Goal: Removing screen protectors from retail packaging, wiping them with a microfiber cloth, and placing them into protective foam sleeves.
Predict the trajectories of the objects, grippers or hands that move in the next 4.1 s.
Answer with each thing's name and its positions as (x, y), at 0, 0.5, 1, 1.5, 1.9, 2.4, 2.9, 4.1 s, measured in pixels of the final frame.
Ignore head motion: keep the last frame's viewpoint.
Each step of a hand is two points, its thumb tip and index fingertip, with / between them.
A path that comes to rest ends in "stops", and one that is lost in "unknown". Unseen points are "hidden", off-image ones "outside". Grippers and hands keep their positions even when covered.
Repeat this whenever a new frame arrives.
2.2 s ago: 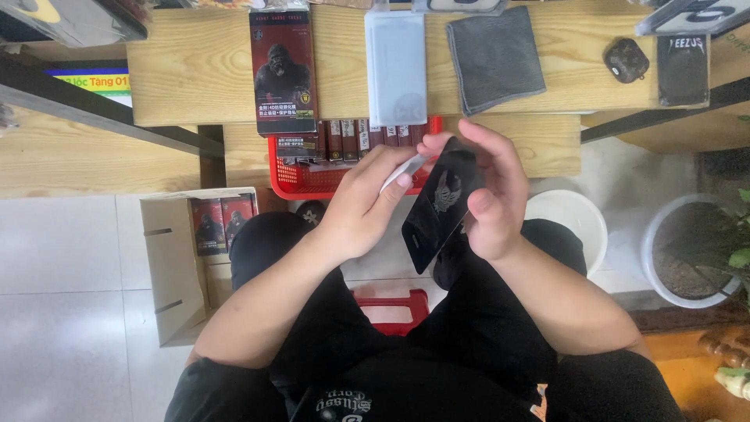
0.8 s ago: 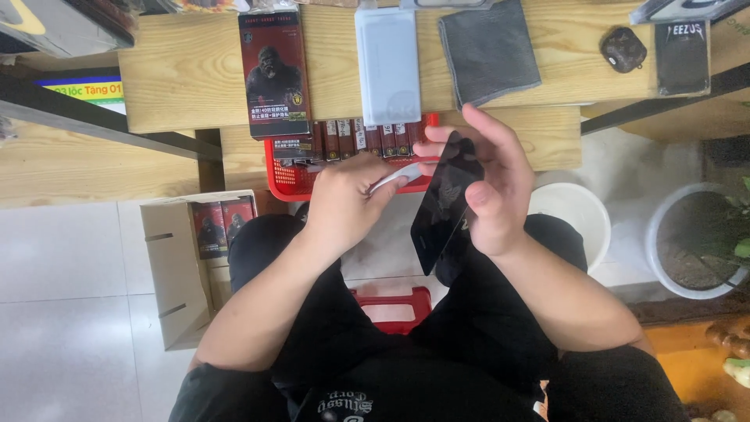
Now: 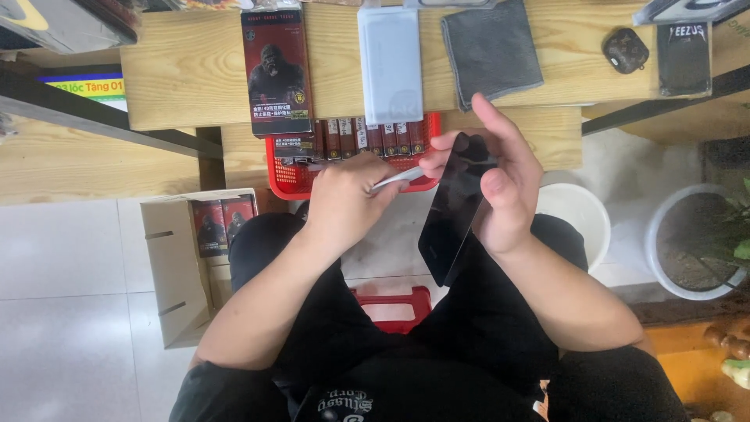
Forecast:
black glass screen protector: (455, 209) (462, 206) (459, 213) (459, 204) (504, 152) (495, 143) (488, 139) (480, 141)
white foam sleeve: (397, 178) (399, 177) (398, 182) (402, 204) (398, 202) (398, 189) (397, 184) hidden
left hand: (398, 180)/(399, 182) (399, 182)/(397, 175) (395, 182)/(395, 180) (409, 187)/(413, 163) (408, 175)/(409, 176) (409, 178)/(409, 177) (406, 178)/(412, 174) (409, 182)/(423, 168)
right hand: (490, 174)/(473, 100) (500, 178)/(479, 105) (490, 174)/(475, 104) (503, 158)/(468, 109) (594, 112)/(548, 75) (590, 105)/(540, 86) (572, 100)/(535, 91) (550, 105)/(544, 93)

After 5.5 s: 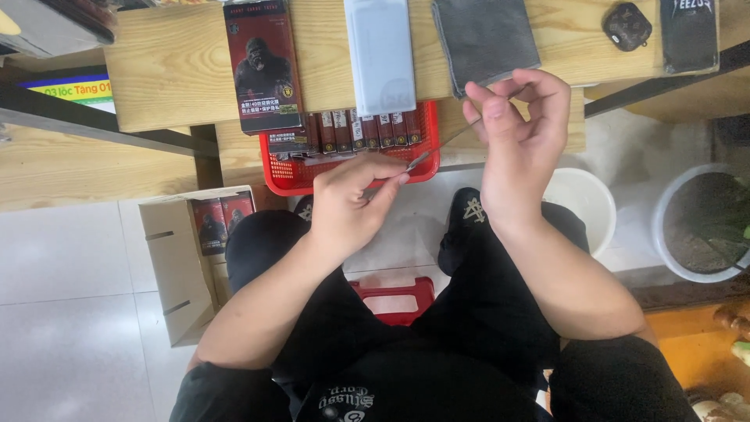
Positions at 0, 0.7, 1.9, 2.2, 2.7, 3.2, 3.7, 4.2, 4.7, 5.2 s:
black glass screen protector: (457, 134) (437, 136) (512, 125) (495, 125) (469, 127) (444, 135) hidden hidden hidden hidden
white foam sleeve: (393, 179) (383, 216) (423, 214) (422, 212) (420, 206) (415, 198) (411, 189) (407, 186) stops
left hand: (403, 175)/(406, 173) (394, 167)/(395, 161) (412, 187)/(412, 191) (407, 182)/(408, 184) (402, 177)/(402, 177) (389, 169)/(391, 167) (384, 162)/(386, 159) (382, 160)/(384, 157) (397, 169)/(393, 173) (393, 165)/(386, 169)
right hand: (491, 97)/(514, 81) (474, 100)/(477, 103) (628, 84)/(540, 56) (585, 90)/(505, 65) (530, 103)/(459, 86) (475, 136)/(417, 120) (448, 149)/(440, 126) (420, 155)/(431, 130) (414, 152)/(422, 132) (411, 161)/(424, 116)

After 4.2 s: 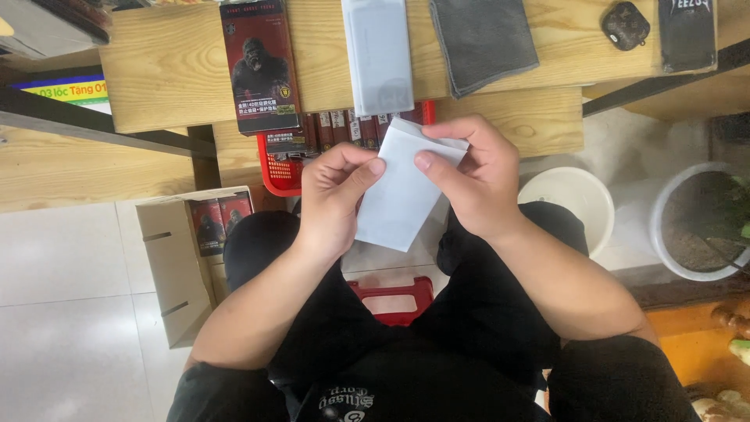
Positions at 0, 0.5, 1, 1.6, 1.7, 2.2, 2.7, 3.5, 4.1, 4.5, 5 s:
white foam sleeve: (405, 186) (405, 188) (403, 186) (351, 177) (347, 177) (392, 207) (406, 195) (412, 189) (300, 88) (257, 64) (258, 56)
left hand: (381, 160)/(383, 157) (396, 169)/(391, 174) (392, 165)/(385, 170) (308, 125)/(318, 138) (297, 121)/(307, 134) (365, 151)/(371, 159) (410, 180)/(404, 164) (410, 183)/(417, 159) (298, 103)/(293, 79) (241, 85)/(239, 45) (290, 79)/(253, 58)
right hand: (419, 155)/(429, 130) (413, 152)/(421, 132) (410, 161)/(423, 116) (350, 230)/(352, 226) (354, 232)/(355, 228) (391, 185)/(390, 202) (411, 153)/(424, 190) (432, 133)/(425, 139) (458, 113)/(451, 123) (402, 167)/(399, 173) (376, 200)/(371, 195)

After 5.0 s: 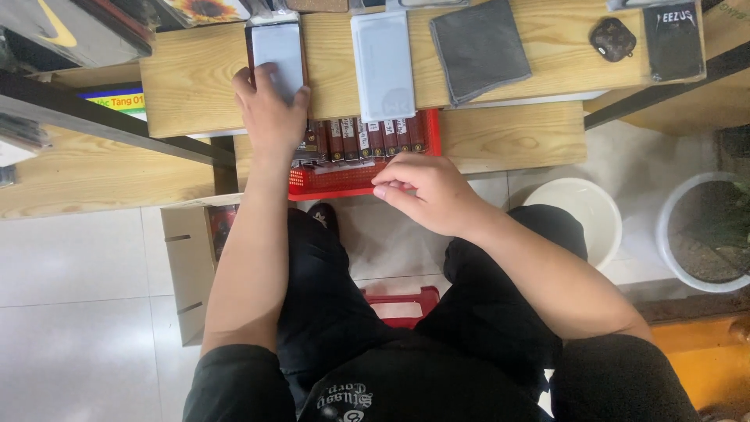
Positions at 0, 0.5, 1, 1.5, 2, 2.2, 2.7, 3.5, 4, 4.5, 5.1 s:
white foam sleeve: (384, 67) (384, 67) (384, 67) (386, 62) (394, 72) (371, 84) (359, 139) (359, 124) (348, 122) (340, 119) (393, 161)
black glass screen protector: hidden hidden hidden hidden hidden hidden hidden (362, 72) (343, 63) (336, 54) (407, 115)
left hand: (305, 90)/(273, 71) (347, 97)/(330, 62) (389, 79)/(369, 62) (393, 95)/(372, 75) (377, 80)/(353, 61) (341, 49)/(378, 51) (309, 96)/(402, 79) (301, 102)/(417, 122) (285, 90)/(402, 115) (285, 91)/(392, 114) (369, 126)/(436, 167)
right hand: (378, 191)/(374, 187) (403, 116)/(406, 106) (399, 83)/(412, 53) (400, 81)/(413, 59) (417, 81)/(418, 64) (406, 108)/(406, 95) (364, 200)/(385, 224) (360, 182)/(365, 184) (363, 197)/(358, 192) (382, 176)/(378, 172) (420, 107)/(423, 118)

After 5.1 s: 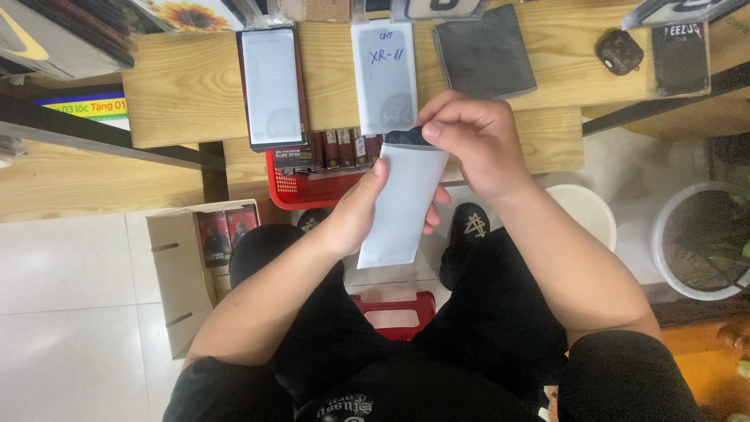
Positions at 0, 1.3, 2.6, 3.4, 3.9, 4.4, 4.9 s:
white foam sleeve: (402, 205) (422, 243) (389, 274) (366, 253) (343, 242) (332, 93) (330, 132)
black glass screen protector: (410, 137) (498, 119) (391, 204) (356, 182) (330, 168) (329, 166) (366, 191)
left hand: (373, 155)/(441, 194) (411, 205)/(464, 239) (347, 146)/(427, 173) (309, 129)/(368, 117) (275, 119)/(343, 114) (273, 120)/(359, 142) (325, 136)/(390, 121)
right hand: (425, 130)/(427, 140) (600, 33)/(518, 34) (432, 129)/(401, 105) (382, 203)/(352, 148) (360, 265)/(322, 216) (357, 289)/(315, 246) (380, 217)/(344, 168)

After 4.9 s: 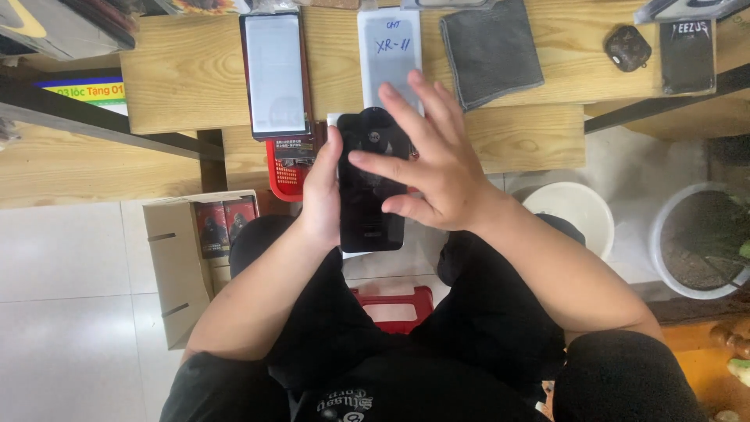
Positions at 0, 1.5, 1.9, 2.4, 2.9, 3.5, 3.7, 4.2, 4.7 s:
white foam sleeve: (337, 121) (351, 251) (339, 121) (295, 100) (347, 252) (359, 139) (356, 136) (329, 131) (319, 125)
black glass screen protector: (373, 182) (366, 178) (375, 184) (342, 157) (365, 178) (382, 197) (381, 194) (370, 183) (367, 179)
left hand: (333, 125)/(398, 112) (323, 122)/(396, 109) (334, 128)/(408, 159) (286, 105)/(367, 122) (323, 119)/(400, 114) (361, 144)/(401, 125) (354, 141)/(411, 136) (331, 143)/(396, 140) (323, 131)/(393, 126)
right hand: (387, 208)/(351, 158) (380, 213)/(348, 156) (397, 194)/(375, 119) (348, 285)/(310, 239) (366, 236)/(331, 186) (396, 202)/(367, 135) (398, 190)/(379, 119) (402, 171)/(392, 98) (399, 176)/(395, 97)

